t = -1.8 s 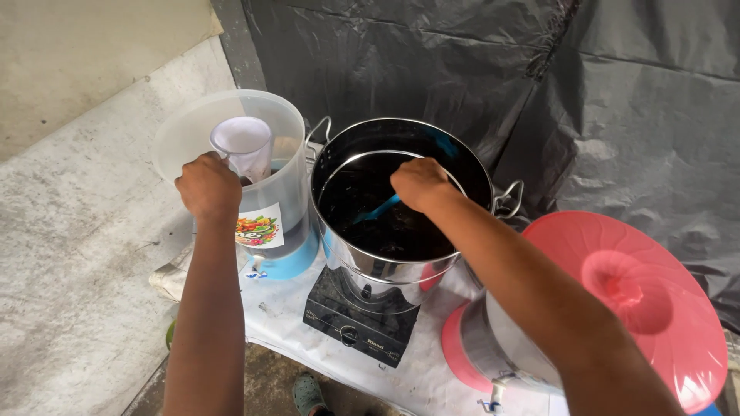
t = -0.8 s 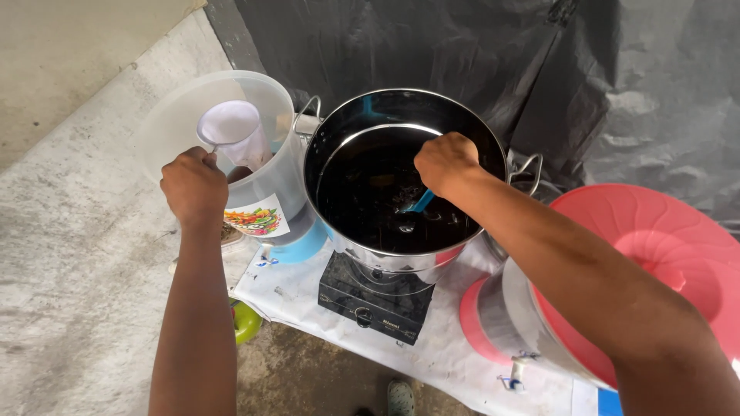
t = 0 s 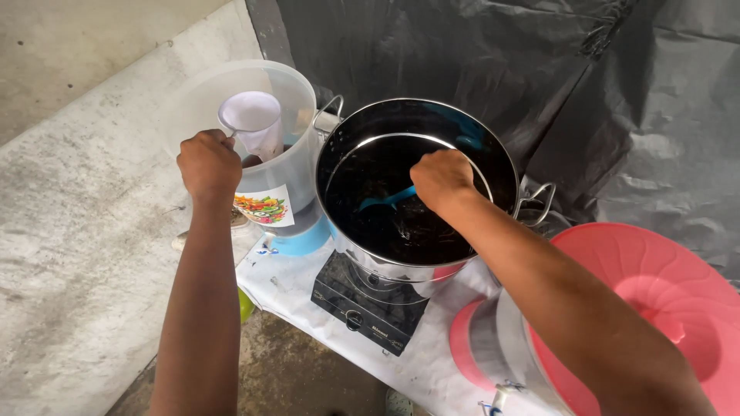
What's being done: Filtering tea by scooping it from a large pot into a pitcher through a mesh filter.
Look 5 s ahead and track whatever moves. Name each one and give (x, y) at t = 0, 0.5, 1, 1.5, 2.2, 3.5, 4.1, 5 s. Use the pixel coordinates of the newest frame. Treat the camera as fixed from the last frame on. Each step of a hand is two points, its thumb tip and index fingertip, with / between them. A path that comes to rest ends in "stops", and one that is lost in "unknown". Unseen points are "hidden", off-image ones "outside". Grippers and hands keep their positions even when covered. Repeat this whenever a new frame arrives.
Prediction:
blue plastic ladle: (386, 200) (405, 202) (404, 228) (393, 200) (406, 197) (394, 189) (428, 206) (397, 228)
white mesh filter with handle: (251, 121) (251, 119) (252, 122) (256, 119) (272, 116) stops
left hand: (226, 144)/(227, 149) (223, 143)/(223, 148) (224, 144)/(223, 149) (229, 144)/(229, 148) (244, 141)/(243, 146) stops
right hand: (432, 184)/(440, 193) (434, 187)/(437, 196) (423, 196)/(431, 214) (440, 182)/(435, 192) (426, 184)/(434, 203) (458, 175)/(452, 188) (463, 199)/(457, 204) (412, 211)/(431, 215)

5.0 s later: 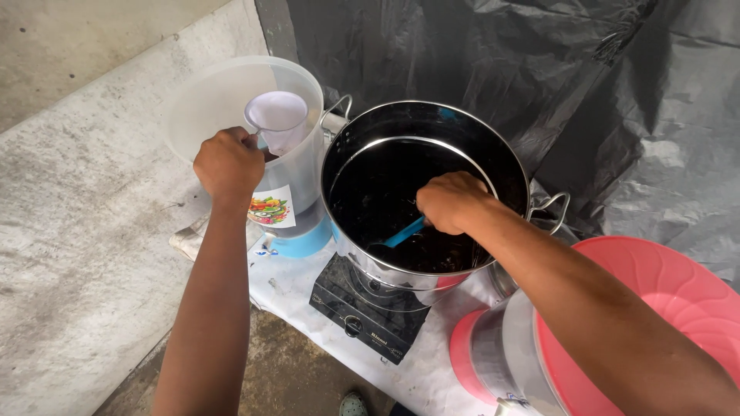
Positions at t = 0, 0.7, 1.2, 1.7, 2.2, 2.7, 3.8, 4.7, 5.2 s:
blue plastic ladle: (402, 235) (392, 205) (416, 200) (437, 228) (419, 246) (387, 227) (426, 213) (408, 251) (383, 222)
right hand: (419, 217)/(438, 222) (445, 191)/(446, 210) (457, 193)/(458, 209) (465, 217)/(458, 215) (447, 230)/(447, 232) (425, 206)/(432, 225) (460, 212)/(453, 216) (438, 231)/(440, 239) (427, 200)/(432, 221)

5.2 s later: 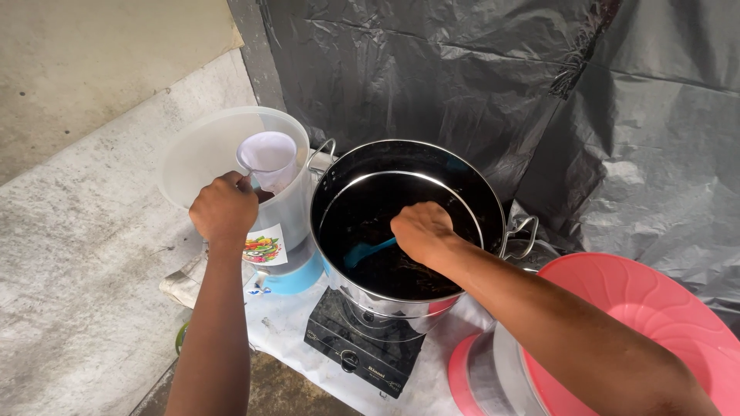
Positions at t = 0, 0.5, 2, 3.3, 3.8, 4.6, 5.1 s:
blue plastic ladle: (371, 250) (397, 230) (387, 251) (423, 274) (384, 264) (403, 232) (435, 261)
right hand: (411, 227)/(417, 246) (438, 222)/(438, 231) (411, 240)/(424, 247) (448, 260)/(453, 251) (413, 256)/(418, 253) (441, 233)/(436, 236) (453, 243)/(447, 245)

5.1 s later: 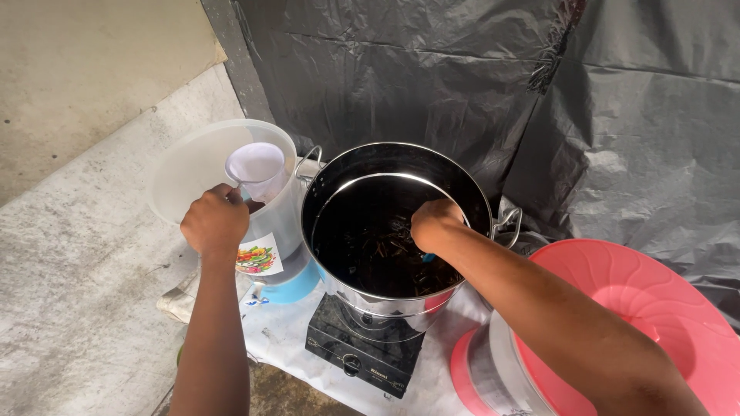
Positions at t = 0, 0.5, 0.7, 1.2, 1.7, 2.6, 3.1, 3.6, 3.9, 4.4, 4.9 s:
blue plastic ladle: (428, 258) (400, 272) (384, 267) (363, 235) (378, 222) (404, 231) (393, 217) (388, 204) (385, 205) (394, 209) (371, 222)
right hand: (444, 238)/(439, 241) (428, 255)/(429, 240) (413, 247)/(416, 250) (405, 230)/(412, 248) (424, 236)/(423, 242) (426, 233)/(436, 220) (433, 218)/(432, 218) (442, 243)/(434, 246) (444, 245)/(434, 244) (440, 235)/(436, 241) (413, 226)/(415, 235)

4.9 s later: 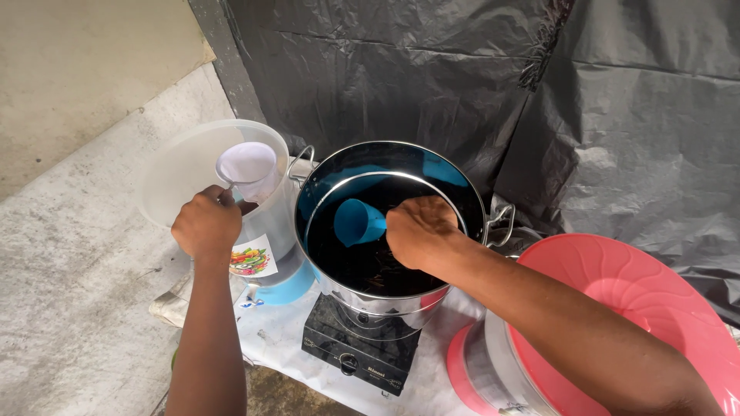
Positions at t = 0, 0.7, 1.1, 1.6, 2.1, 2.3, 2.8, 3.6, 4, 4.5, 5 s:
blue plastic ladle: (365, 222) (355, 233) (354, 234) (356, 233) stops
right hand: (408, 225)/(410, 234) (393, 247)/(399, 260) (399, 247)/(401, 261) stops

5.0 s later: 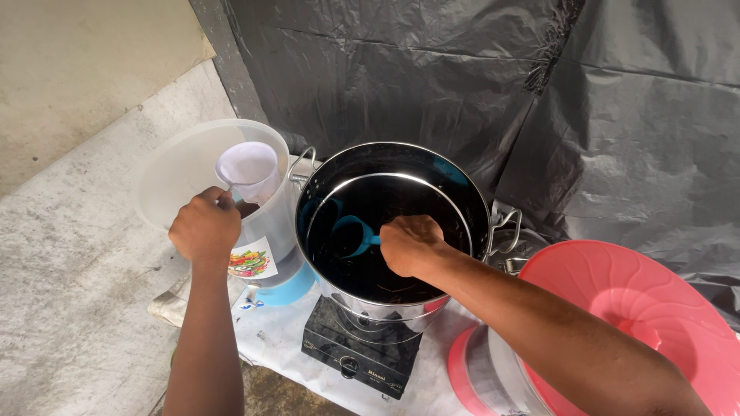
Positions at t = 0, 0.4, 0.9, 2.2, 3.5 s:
blue plastic ladle: (362, 238) (371, 233) (389, 245) (390, 214) (386, 144)
white mesh filter with handle: (247, 171) (247, 172) (245, 173) (246, 172) (235, 161)
right hand: (404, 250)/(402, 261) (416, 236)/(418, 242) (425, 228)/(449, 221) (446, 207)/(457, 199) (502, 131)/(509, 144)

